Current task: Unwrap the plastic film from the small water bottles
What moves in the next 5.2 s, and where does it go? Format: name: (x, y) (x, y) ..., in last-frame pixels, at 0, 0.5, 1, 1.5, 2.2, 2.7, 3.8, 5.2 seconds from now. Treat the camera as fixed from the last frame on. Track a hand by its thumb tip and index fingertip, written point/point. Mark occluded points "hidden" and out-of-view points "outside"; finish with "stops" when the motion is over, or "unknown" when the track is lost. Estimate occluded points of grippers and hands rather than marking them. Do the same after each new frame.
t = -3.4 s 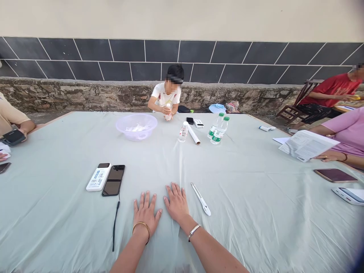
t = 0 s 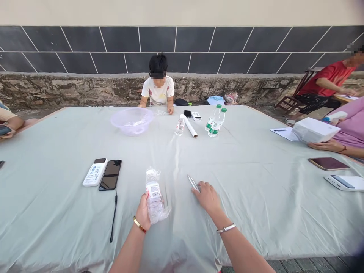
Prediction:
small clear water bottle with red label: (154, 196) (153, 194) (147, 189) (152, 198) (156, 197) (168, 187) (171, 192) (157, 211)
white utility knife: (195, 185) (176, 177) (180, 209) (184, 184) (189, 186) stops
clear plastic film: (159, 206) (156, 203) (148, 197) (152, 208) (156, 211) (162, 204) (168, 222) (152, 218)
left hand: (150, 189)/(158, 189) (149, 187)/(158, 190) (141, 183)/(149, 183) (144, 190)/(156, 192) (147, 194)/(150, 201) (152, 217)/(148, 218) (156, 208)/(161, 206) (146, 200)/(146, 208)
right hand: (196, 186)/(199, 184) (173, 178)/(173, 177) (183, 205)/(180, 205) (181, 188)/(179, 183) (159, 196)/(156, 190) (170, 187)/(169, 184) (174, 184)/(164, 186) (163, 200)/(160, 191)

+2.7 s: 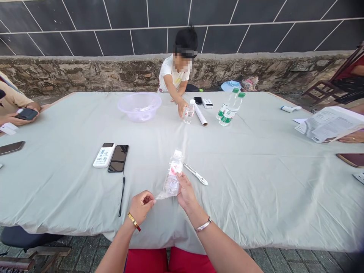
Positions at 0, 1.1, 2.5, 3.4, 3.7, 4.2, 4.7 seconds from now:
small clear water bottle with red label: (174, 174) (178, 178) (167, 194) (167, 183) (168, 183) (162, 180) (159, 176)
clear plastic film: (168, 189) (173, 205) (158, 200) (166, 207) (163, 202) (168, 206) (161, 208)
left hand: (157, 199)/(154, 200) (162, 192)/(166, 191) (152, 184)/(152, 191) (154, 179)/(153, 186) (155, 175)/(153, 186) (156, 177)/(154, 187) (151, 178)/(149, 186)
right hand: (176, 173)/(176, 171) (181, 171)/(170, 172) (169, 185)/(167, 177) (171, 182)/(165, 179) (172, 178)/(163, 181) (158, 181)/(164, 172) (156, 184)/(157, 170)

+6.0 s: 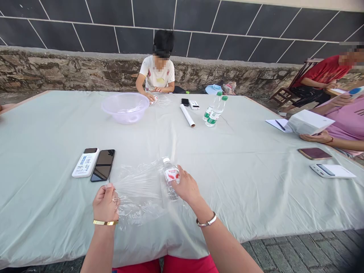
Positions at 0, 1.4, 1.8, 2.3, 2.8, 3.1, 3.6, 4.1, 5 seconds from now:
small clear water bottle with red label: (171, 178) (172, 151) (173, 150) (173, 150) (173, 150) (173, 150) (173, 150) (173, 150) (179, 113)
clear plastic film: (138, 193) (133, 178) (136, 209) (138, 198) (151, 196) (146, 186) (155, 196) (139, 180) (140, 171)
left hand: (116, 181)/(112, 190) (132, 186)/(128, 197) (145, 199)/(139, 211) (110, 184)/(107, 189) (144, 199)/(142, 208) (134, 191)/(139, 192) (149, 185)/(151, 201) (143, 173)/(140, 181) (140, 165)/(139, 174)
right hand: (174, 180)/(178, 165) (174, 161)/(181, 150) (140, 213)/(119, 193) (158, 206)/(164, 206) (165, 188)/(165, 189) (162, 184)/(164, 185) (154, 190)/(156, 190) (169, 173)/(172, 161) (173, 118)/(180, 118)

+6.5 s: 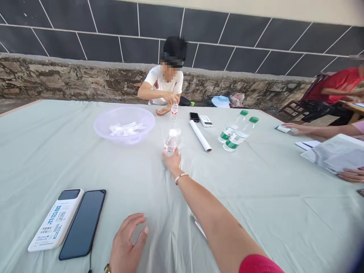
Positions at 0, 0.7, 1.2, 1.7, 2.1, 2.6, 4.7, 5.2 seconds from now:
small clear water bottle with red label: (171, 144) hidden hidden hidden outside hidden outside outside
white utility knife: (199, 227) (199, 227) (196, 223) outside (202, 229) (213, 263) stops
left hand: (145, 225)/(146, 219) (157, 267)/(170, 264) (164, 246)/(160, 239) (158, 241)/(159, 237) (154, 251)/(158, 244) unknown
right hand: (163, 153)/(171, 147) outside (199, 230)/(196, 226) outside (204, 232)/(197, 223) (172, 262)/(171, 232) (149, 269)/(152, 235) (173, 251)/(183, 215)

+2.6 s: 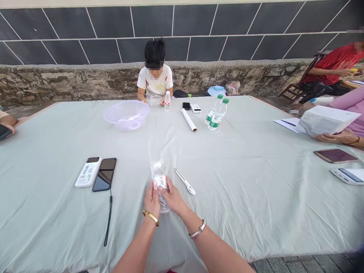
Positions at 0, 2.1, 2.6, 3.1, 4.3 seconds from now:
small clear water bottle with red label: (160, 187) (154, 180) (166, 180) (177, 173) (170, 152)
clear plastic film: (161, 193) (148, 190) (140, 194) hidden (141, 227)
right hand: (162, 186)/(162, 175) (148, 189)/(150, 177) (164, 185)/(171, 167) (178, 176)/(177, 171) unknown

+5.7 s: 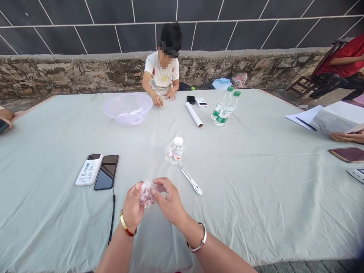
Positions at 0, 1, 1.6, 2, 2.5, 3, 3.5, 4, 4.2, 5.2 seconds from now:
small clear water bottle with red label: (176, 150) (177, 149) (178, 146) (178, 145) (173, 145) (179, 143) (175, 144) (175, 144) (175, 142) (183, 112)
clear plastic film: (147, 194) (140, 187) (148, 190) (147, 189) (148, 189) (148, 189) (148, 190) (148, 189) (147, 188) (153, 190)
left hand: (141, 181)/(147, 193) (141, 183)/(138, 187) (146, 185)/(144, 187) (146, 185)/(144, 187) (146, 185)/(145, 187) (146, 186)/(145, 187) (146, 186)/(145, 188) (146, 186)/(145, 187) (145, 184)/(145, 186) (147, 184)/(149, 187)
right hand: (153, 188)/(152, 182) (172, 158)/(178, 153) (172, 156)/(179, 149) (172, 154)/(179, 149) (167, 154)/(176, 148) (173, 152)/(182, 146) (168, 152)/(178, 147) (168, 152)/(178, 147) (169, 151)/(179, 145) (179, 120)/(189, 118)

